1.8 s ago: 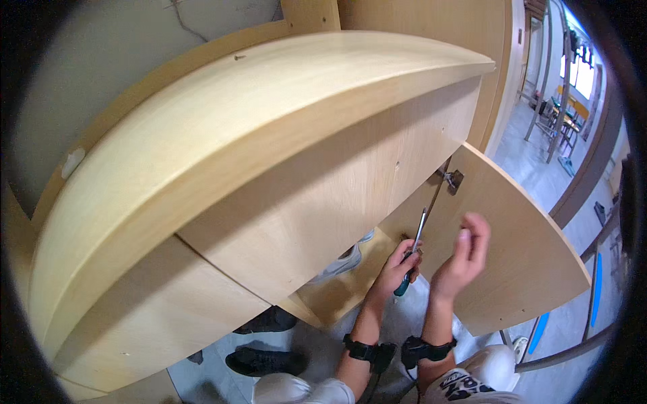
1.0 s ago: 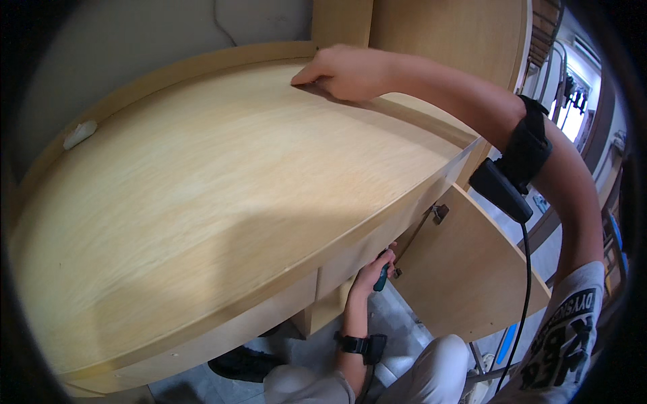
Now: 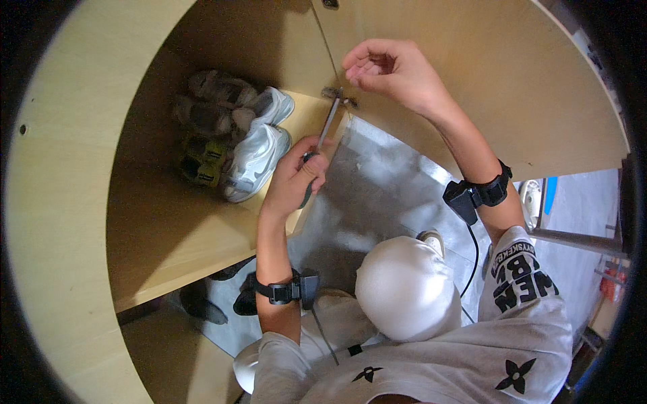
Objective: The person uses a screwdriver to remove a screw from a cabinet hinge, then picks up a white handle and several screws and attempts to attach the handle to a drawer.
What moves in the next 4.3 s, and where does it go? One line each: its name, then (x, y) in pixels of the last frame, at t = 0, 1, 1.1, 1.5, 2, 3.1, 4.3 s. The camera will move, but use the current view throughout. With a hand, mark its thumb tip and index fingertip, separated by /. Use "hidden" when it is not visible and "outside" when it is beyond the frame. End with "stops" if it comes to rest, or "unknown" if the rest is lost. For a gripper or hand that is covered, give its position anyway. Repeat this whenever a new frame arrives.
green-handled screwdriver: (318, 149) (309, 184) (314, 189) (317, 196) (349, 151) (362, 129) (371, 125)
small dark hinge screw: hidden (336, 127) (340, 130) (340, 138) (365, 98) (395, 78) (402, 75)
left hand: (325, 156)/(330, 142) (318, 187)/(328, 179) (318, 188)/(334, 182) (313, 194)/(337, 190) (357, 153)/(354, 144) (336, 160)/(344, 167) (349, 154)/(364, 156)
right hand: (357, 75)/(348, 67) (343, 123)/(337, 116) (349, 127)/(343, 120) (346, 134)/(337, 126) (369, 101)/(360, 102) (369, 94)/(361, 100) (374, 123)/(366, 115)

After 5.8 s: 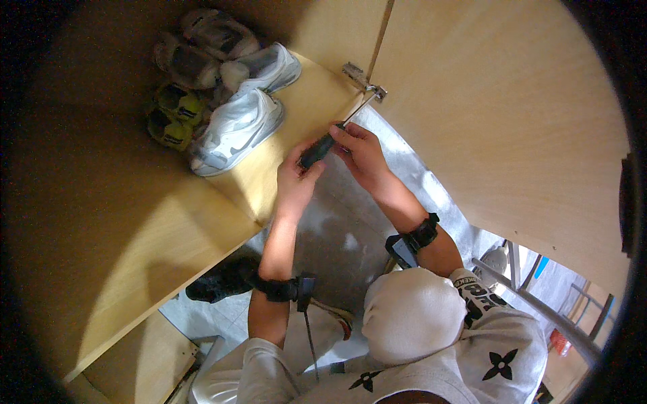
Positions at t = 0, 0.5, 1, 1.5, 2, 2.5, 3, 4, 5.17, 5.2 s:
green-handled screwdriver: (336, 131) (337, 129) (336, 136) (339, 175) (341, 216) (262, 364) hidden (41, 300) hidden hidden
wooden cabinet door: (505, 126) (505, 126) (505, 126) (505, 126) (478, 131) (331, 179) hidden hidden hidden hidden
left hand: (317, 152)/(315, 143) (308, 149)/(321, 155) (316, 157)/(313, 138) (336, 125)/(338, 130) (324, 232)/(324, 241) (255, 378)/(258, 375) unknown
right hand: (337, 131)/(330, 124) (345, 127)/(338, 124) (361, 135)/(351, 123) (347, 101)/(344, 94) (565, 132)/(560, 136) (318, 86)/(330, 115) unknown

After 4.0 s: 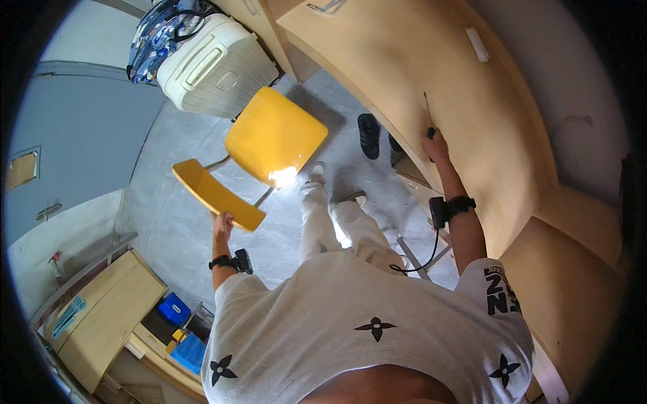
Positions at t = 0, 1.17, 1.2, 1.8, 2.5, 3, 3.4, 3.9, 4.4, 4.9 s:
green-handled screwdriver: (431, 126) (452, 115) (451, 114) (437, 113) stops
yellow chair: (265, 149) (342, 147) (342, 147) hidden hidden hidden hidden hidden hidden hidden
bunch of silver-white drawer handles: (328, 7) outside outside (361, 22) (348, 106) (342, 110) (340, 107) (337, 100) (337, 114) (334, 116)
long metal screw: hidden hidden hidden (388, 26) (364, 115) (358, 121) (355, 115) (381, 105) (404, 98) (404, 98)
long metal screw: hidden hidden hidden hidden (364, 97) (357, 99) (354, 96) (349, 89) (351, 106) (344, 114)
left hand: (226, 206)/(220, 204) (342, 6)/outside (338, 4)/outside (367, 20)/(372, 24) (348, 105)/(348, 113) (340, 110)/(339, 116) (338, 107)/(338, 114) (333, 100)/(330, 107) (330, 113)/(330, 120) (329, 109)/(330, 118)
right hand: (422, 128)/(430, 128) (447, 131)/(458, 120) (447, 131)/(458, 120) (415, 123)/(426, 115) (377, 116)/(368, 119) (360, 122)/(357, 132) (366, 116)/(363, 121) (381, 106)/(381, 108) (362, 99)/(360, 115) (347, 116)/(342, 128)

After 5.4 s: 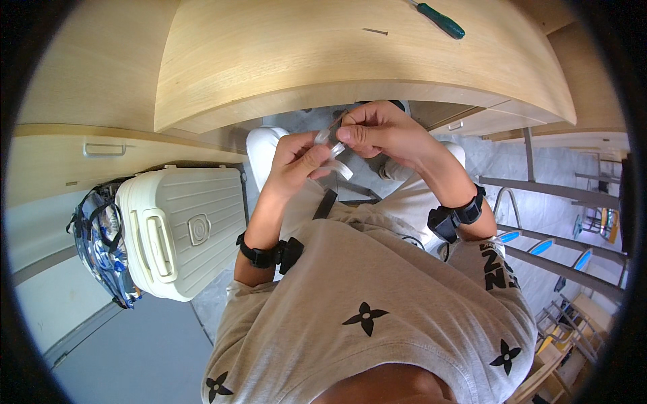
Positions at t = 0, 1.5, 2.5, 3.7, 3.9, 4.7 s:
bunch of silver-white drawer handles: (331, 154) (319, 159) (324, 158) (249, 117) (263, 125) (288, 122)
long metal screw: (335, 121) (338, 127) hidden (370, 27) stops
left hand: (325, 150)/(330, 158) (305, 148)/(316, 159) (314, 145)/(324, 157) (254, 96)/(262, 125) (263, 101)/(272, 134) (296, 97)/(305, 105)
right hand: (341, 129)/(365, 147) (371, 132)/(369, 141) (345, 130)/(353, 142) (359, 28)/(356, 27) (321, 118)/(338, 135) (331, 133)/(335, 140)

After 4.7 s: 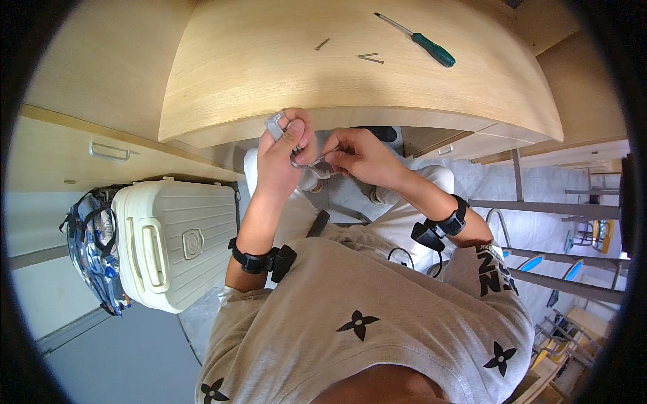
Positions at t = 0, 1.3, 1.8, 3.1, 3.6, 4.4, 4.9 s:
bunch of silver-white drawer handles: (288, 139) (286, 137) (287, 140) (294, 141) (301, 141) (296, 128) (269, 53)
long metal screw: (321, 159) (336, 153) (346, 182) hidden hidden hidden hidden
left hand: (297, 117)/(304, 125) (305, 118)/(313, 122) (303, 120)/(309, 122) (306, 120)/(309, 119) (308, 125)/(312, 121) (300, 110)/(302, 106) (284, 41)/(290, 40)
right hand: (327, 153)/(330, 159) (332, 151)/(337, 159) (333, 167)/(341, 186) (317, 151)/(315, 166) (315, 163)/(314, 170) (311, 154)/(310, 159) (300, 93)/(301, 100)

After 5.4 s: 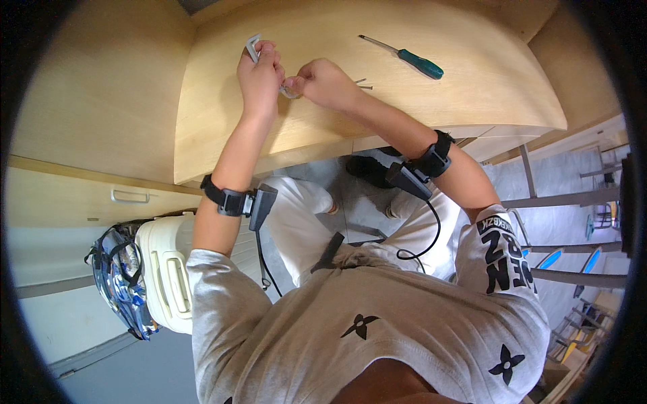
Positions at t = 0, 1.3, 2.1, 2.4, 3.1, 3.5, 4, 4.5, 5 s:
bunch of silver-white drawer handles: (265, 63) (227, 97) (227, 97) (227, 97) (227, 97) (227, 97) (227, 97) (227, 97) hidden
wooden drawer: (257, 172) (257, 172) (271, 222) (275, 225) stops
left hand: (268, 45)/(274, 47) (254, 180)/(268, 178) (274, 257)/(276, 246) (290, 266)/(284, 257) (290, 269)/(287, 262) (289, 271)/(285, 263) (270, 279)/(273, 272) (262, 271)/(269, 268) (264, 269)/(272, 266)
right hand: (289, 84)/(302, 88) (357, 58)/(358, 53) (266, 233)/(267, 231) (270, 236)/(267, 240) (271, 239)/(268, 242) (272, 240)/(268, 243) (264, 254)/(267, 250) (250, 270)/(256, 259) (371, 97)/(376, 88)

